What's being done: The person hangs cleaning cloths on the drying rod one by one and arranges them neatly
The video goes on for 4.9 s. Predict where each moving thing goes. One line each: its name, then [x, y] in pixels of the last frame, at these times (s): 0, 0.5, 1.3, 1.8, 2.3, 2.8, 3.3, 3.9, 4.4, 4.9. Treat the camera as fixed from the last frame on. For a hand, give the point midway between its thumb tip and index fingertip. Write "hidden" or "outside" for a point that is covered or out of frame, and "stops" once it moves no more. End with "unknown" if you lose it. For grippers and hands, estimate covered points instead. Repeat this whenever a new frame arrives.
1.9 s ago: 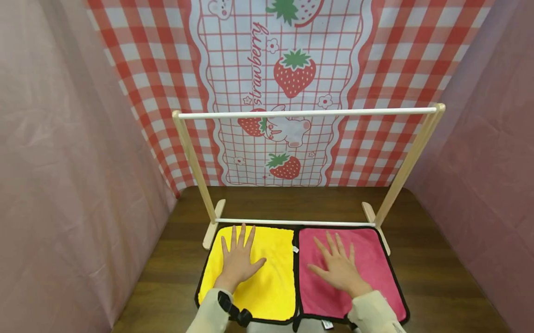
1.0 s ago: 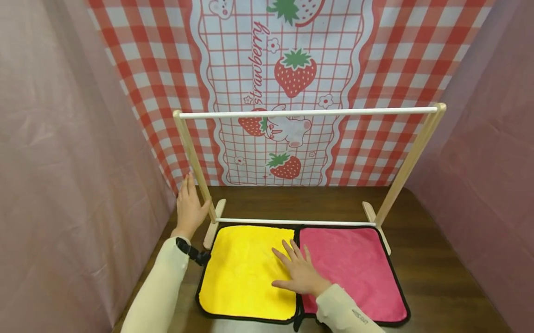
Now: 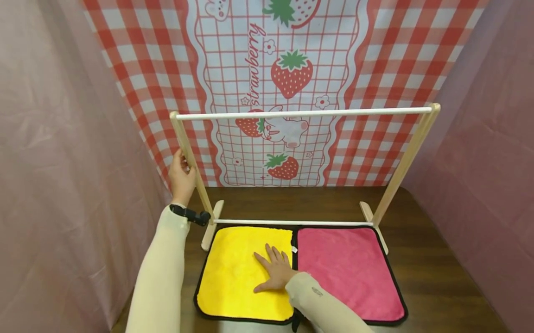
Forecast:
yellow cloth with black trim: [247, 273] [250, 267] [251, 267] [252, 263] [258, 252] [261, 239] [263, 220] [262, 189] [256, 153] [248, 103]
right hand: [259, 270] [264, 270] [267, 268] [268, 260] [271, 243] [272, 230] [276, 211] [278, 177] [275, 136] [270, 79]

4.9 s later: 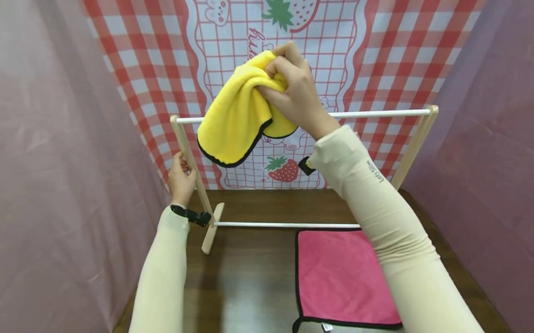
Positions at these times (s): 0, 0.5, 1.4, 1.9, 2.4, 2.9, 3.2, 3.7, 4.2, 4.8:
yellow cloth with black trim: [246, 105] [240, 76] [252, 128] [252, 131] [252, 131] [251, 132] [254, 133] [256, 137] stops
left hand: [195, 160] [195, 161] [196, 161] [196, 161] [189, 150] [207, 126] [211, 129] [211, 128] [210, 128] [206, 125]
right hand: [268, 82] [268, 56] [269, 116] [270, 119] [269, 121] [269, 122] [270, 124] [268, 118] [316, 99] [311, 132]

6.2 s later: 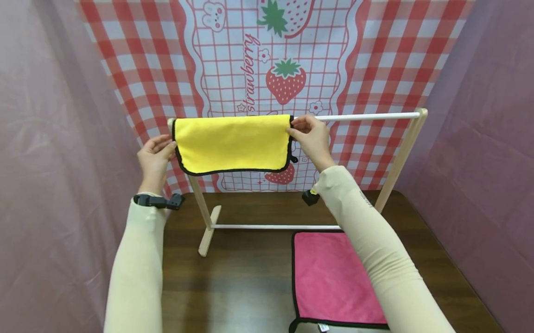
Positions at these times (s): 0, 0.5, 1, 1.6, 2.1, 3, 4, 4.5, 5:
pink cloth with black trim: [344, 277] [344, 277] [344, 277] [344, 277] [344, 277] [344, 277] [338, 272] [338, 271] [337, 261]
left hand: [180, 139] [179, 142] [183, 161] [196, 179] [202, 183] stops
right hand: [295, 127] [298, 130] [313, 151] [330, 190] [339, 236] [337, 258] [336, 262] [339, 263] [345, 248]

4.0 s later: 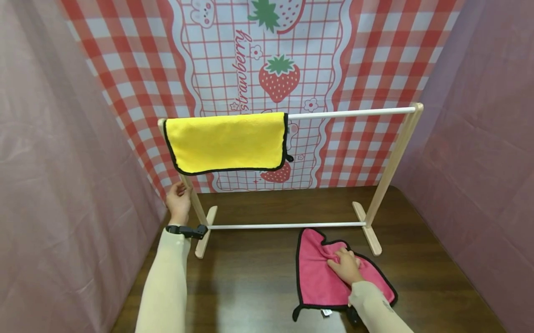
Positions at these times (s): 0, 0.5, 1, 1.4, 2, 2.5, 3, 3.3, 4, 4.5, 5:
pink cloth with black trim: [336, 272] [336, 271] [335, 261] [336, 248] [340, 210] [341, 186] [342, 158] [342, 141] [343, 107] [348, 118] [347, 129]
right hand: [334, 260] [337, 261] [343, 246] [347, 236] [352, 205] [356, 183] [363, 157] [369, 138] [360, 93] [353, 93] [350, 105]

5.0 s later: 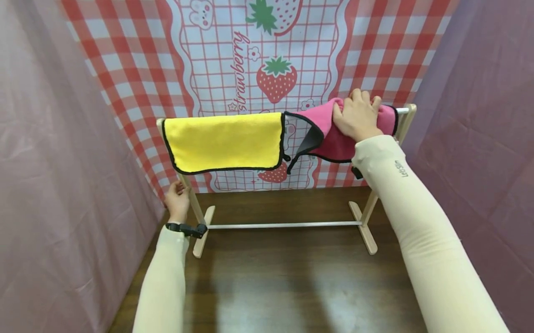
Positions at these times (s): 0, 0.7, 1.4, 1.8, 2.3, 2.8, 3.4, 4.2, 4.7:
left hand: [192, 183] [218, 173] [299, 158] [317, 143] [319, 140] [315, 138] [313, 137] [293, 125] [292, 128]
right hand: [345, 106] [343, 105] [343, 107] [343, 107] [342, 103] [371, 81] [407, 122] [414, 124] [407, 129]

